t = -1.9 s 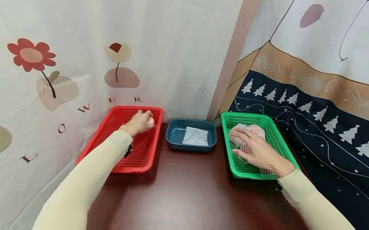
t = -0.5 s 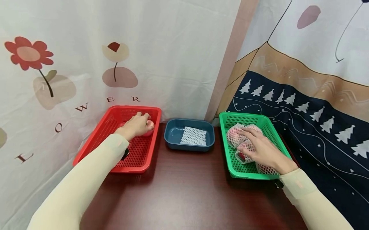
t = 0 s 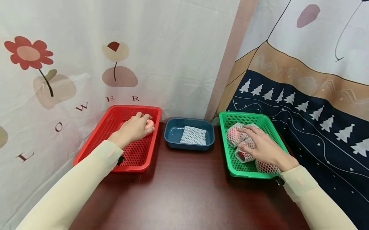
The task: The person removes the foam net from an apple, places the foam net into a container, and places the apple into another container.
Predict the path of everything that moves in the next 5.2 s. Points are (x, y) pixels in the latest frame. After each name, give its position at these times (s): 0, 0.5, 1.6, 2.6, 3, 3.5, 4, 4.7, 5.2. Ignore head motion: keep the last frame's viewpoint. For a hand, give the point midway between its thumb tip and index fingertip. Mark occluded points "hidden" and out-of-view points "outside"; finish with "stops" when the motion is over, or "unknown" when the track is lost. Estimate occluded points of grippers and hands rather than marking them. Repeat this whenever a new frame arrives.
left hand: (147, 125) (158, 130) (183, 146) (197, 154) (202, 157) (211, 159) (222, 159) (228, 159) unknown
right hand: (234, 138) (235, 134) (231, 128) (228, 131) (226, 134) (225, 135) (225, 137) stops

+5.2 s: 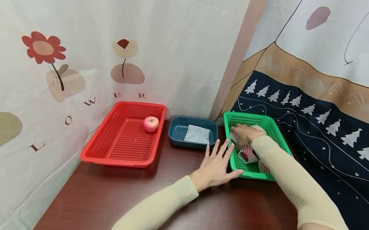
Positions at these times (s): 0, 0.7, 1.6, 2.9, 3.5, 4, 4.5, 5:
pink-red apple: (234, 136) (234, 136) (236, 137) (236, 133) (236, 131) (237, 129) stops
white foam net sleeve: (234, 136) (234, 136) (235, 137) (235, 133) (235, 131) (236, 129) stops
right hand: (229, 139) (231, 138) (232, 139) (231, 134) (232, 130) (233, 127) stops

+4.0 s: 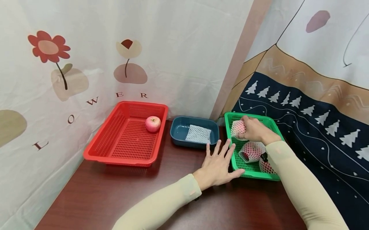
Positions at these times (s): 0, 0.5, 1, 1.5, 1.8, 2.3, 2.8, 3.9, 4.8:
pink-red apple: (239, 128) (240, 127) (240, 126) (238, 125) (236, 126) (229, 130) (222, 136) (200, 156) (195, 160)
white foam net sleeve: (238, 128) (239, 127) (238, 126) (236, 126) (233, 127) (226, 131) (220, 137) (198, 157) (195, 160)
right hand: (234, 127) (235, 126) (234, 125) (232, 125) (230, 125) (222, 128) (214, 135) (193, 154) (190, 154)

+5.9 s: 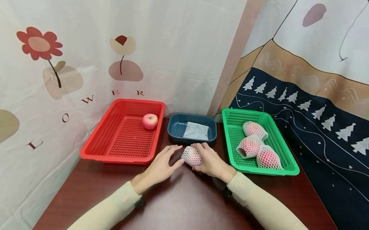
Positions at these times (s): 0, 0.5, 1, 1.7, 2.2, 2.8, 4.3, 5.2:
pink-red apple: (193, 156) (193, 154) (193, 156) (192, 156) (190, 158) (185, 157) (180, 152) (174, 150)
white foam net sleeve: (192, 156) (193, 154) (192, 156) (193, 157) (192, 159) (192, 158) (193, 152) (200, 142)
right hand: (187, 157) (188, 155) (186, 158) (187, 157) (185, 159) (183, 160) (193, 153) (200, 139)

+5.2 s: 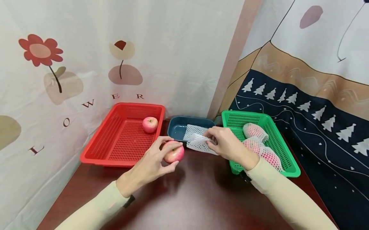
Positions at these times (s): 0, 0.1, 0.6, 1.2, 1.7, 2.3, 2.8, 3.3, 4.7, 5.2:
pink-red apple: (174, 152) (172, 152) (170, 148) (168, 147) (167, 145) (160, 138) (155, 135) (151, 131) (144, 127) (143, 124)
white foam net sleeve: (200, 144) (200, 140) (200, 128) (195, 125) (195, 127) (191, 129) (190, 130) (193, 129) (195, 128) (195, 128)
left hand: (174, 155) (173, 154) (170, 150) (169, 149) (167, 147) (160, 139) (155, 137) (150, 133) (143, 126) (142, 124)
right hand: (199, 141) (199, 138) (199, 126) (194, 119) (192, 121) (190, 133) (189, 137) (186, 139) (187, 133) (186, 132)

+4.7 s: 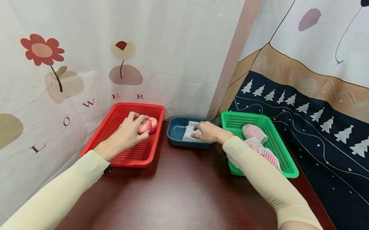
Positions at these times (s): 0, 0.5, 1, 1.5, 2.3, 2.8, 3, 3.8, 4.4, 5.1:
pink-red apple: (144, 127) (143, 124) (140, 120) (136, 117) (134, 117) (136, 121) stops
left hand: (143, 126) (142, 124) (139, 119) (134, 116) (132, 116) (133, 121) (133, 122) (129, 119) (128, 116) (140, 121)
right hand: (187, 133) (186, 133) (187, 135) (194, 136) (208, 132) (221, 131) (224, 132) (231, 132) (237, 131) (239, 135)

